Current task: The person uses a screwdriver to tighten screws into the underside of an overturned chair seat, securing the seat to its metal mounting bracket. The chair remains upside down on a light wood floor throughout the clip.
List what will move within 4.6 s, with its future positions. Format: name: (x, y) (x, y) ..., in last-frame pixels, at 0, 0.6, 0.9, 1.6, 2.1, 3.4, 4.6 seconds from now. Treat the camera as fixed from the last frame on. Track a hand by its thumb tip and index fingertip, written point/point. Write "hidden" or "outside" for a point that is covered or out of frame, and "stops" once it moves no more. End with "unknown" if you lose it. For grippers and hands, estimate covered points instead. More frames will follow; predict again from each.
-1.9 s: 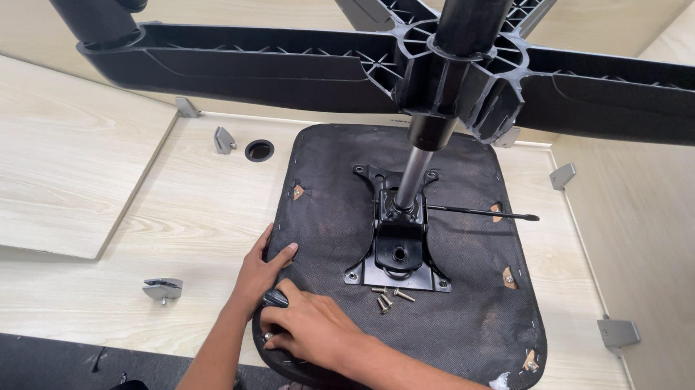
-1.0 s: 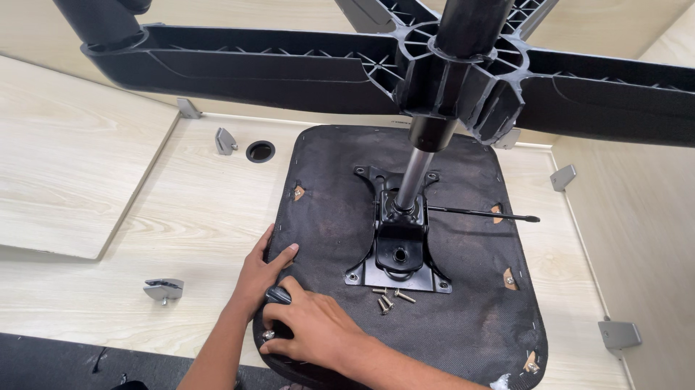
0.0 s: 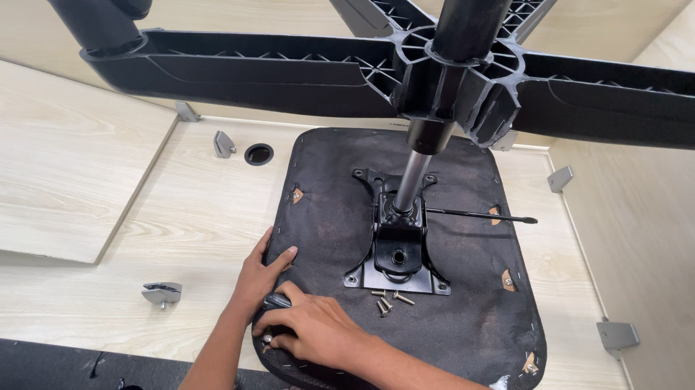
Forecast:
right hand: (271, 354)/(263, 335) (270, 357)/(264, 330) (271, 350)/(262, 331) (271, 355)/(270, 328) (269, 355)/(277, 331) (272, 355)/(269, 327) (267, 354)/(272, 328)

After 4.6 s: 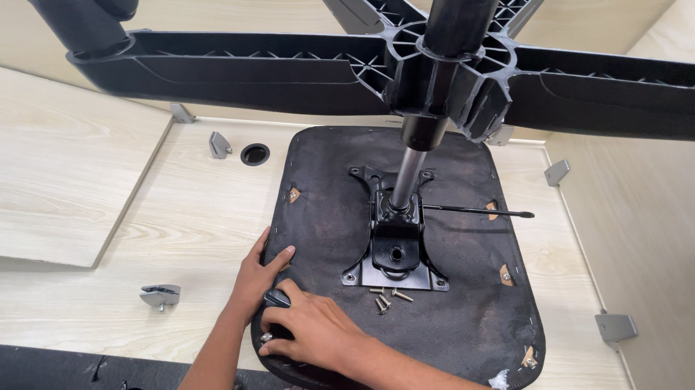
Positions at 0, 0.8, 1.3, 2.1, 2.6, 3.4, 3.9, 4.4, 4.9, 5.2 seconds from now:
black-handled screwdriver: (287, 303) (297, 294) (358, 256) (344, 248) (317, 201) (317, 214) (319, 214) (288, 215) (283, 217) (284, 220)
silver screw: (266, 337) (281, 334) (356, 293) (365, 298) (365, 298) hidden hidden hidden hidden hidden
left hand: (295, 250)/(269, 232) (294, 249)/(269, 231) (294, 250)/(267, 233) (283, 241)/(270, 233) (272, 236)/(272, 226) (278, 242)/(278, 231) (276, 244)/(278, 233) (272, 252)/(280, 243) stops
right hand: (264, 356)/(269, 330) (275, 330)/(275, 319) (347, 297)/(351, 283) (335, 261)/(322, 229) (299, 204)/(307, 174) (315, 201)/(329, 180) (319, 202)/(333, 181) (277, 223)/(284, 185) (268, 223)/(266, 196) (270, 226)/(275, 201)

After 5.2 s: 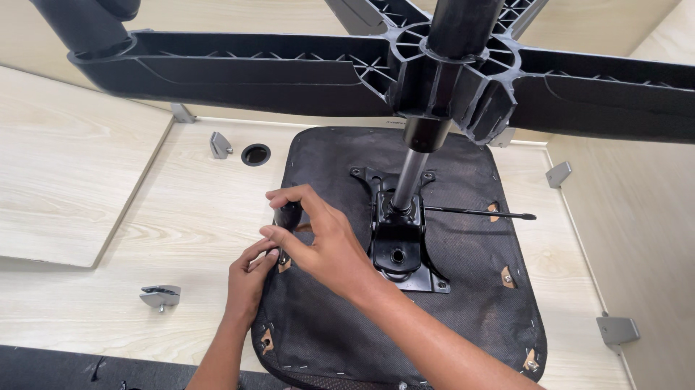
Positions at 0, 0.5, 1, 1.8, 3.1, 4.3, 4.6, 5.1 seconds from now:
right hand: (271, 228)/(276, 203) (280, 220)/(270, 186) (276, 229)/(267, 198) (267, 223)/(264, 200) (268, 223)/(275, 197) (270, 222)/(269, 188) (265, 224)/(273, 193) (259, 230)/(270, 200)

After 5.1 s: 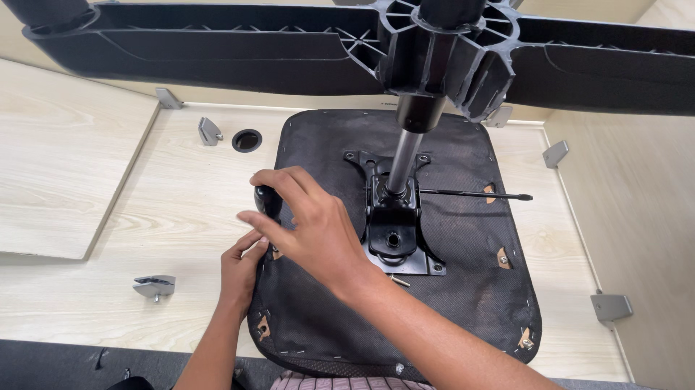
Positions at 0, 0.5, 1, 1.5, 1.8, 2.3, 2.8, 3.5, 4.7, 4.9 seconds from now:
right hand: (246, 219)/(258, 187) (256, 216)/(265, 183) (267, 207)/(260, 172) (260, 212)/(266, 182) (269, 198)/(266, 171) (264, 198)/(256, 172) (251, 207)/(248, 180) (252, 212)/(255, 181) (256, 210)/(253, 185) (262, 204)/(261, 182)

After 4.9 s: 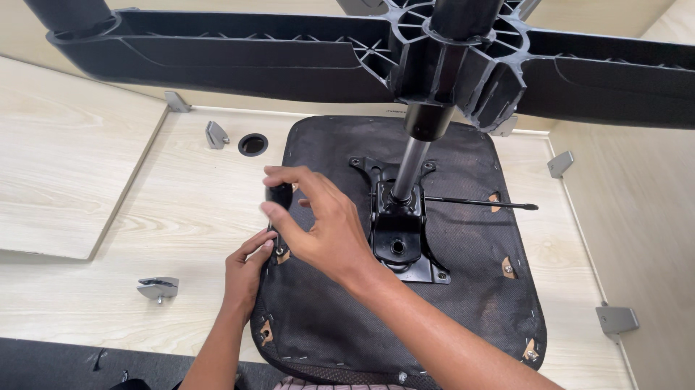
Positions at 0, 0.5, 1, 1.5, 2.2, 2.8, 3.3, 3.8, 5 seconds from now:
black-handled screwdriver: (279, 203) (270, 205) (267, 208) (274, 205) (266, 205) (266, 209) (267, 205) (273, 212) (278, 207)
right hand: (272, 206)/(271, 183) (264, 207)/(257, 179) (260, 210)/(254, 182) (258, 216)/(271, 187) (260, 215)/(255, 182) (255, 220)/(247, 188) (259, 216)/(255, 182) (251, 224)/(261, 197) (258, 207)/(266, 187)

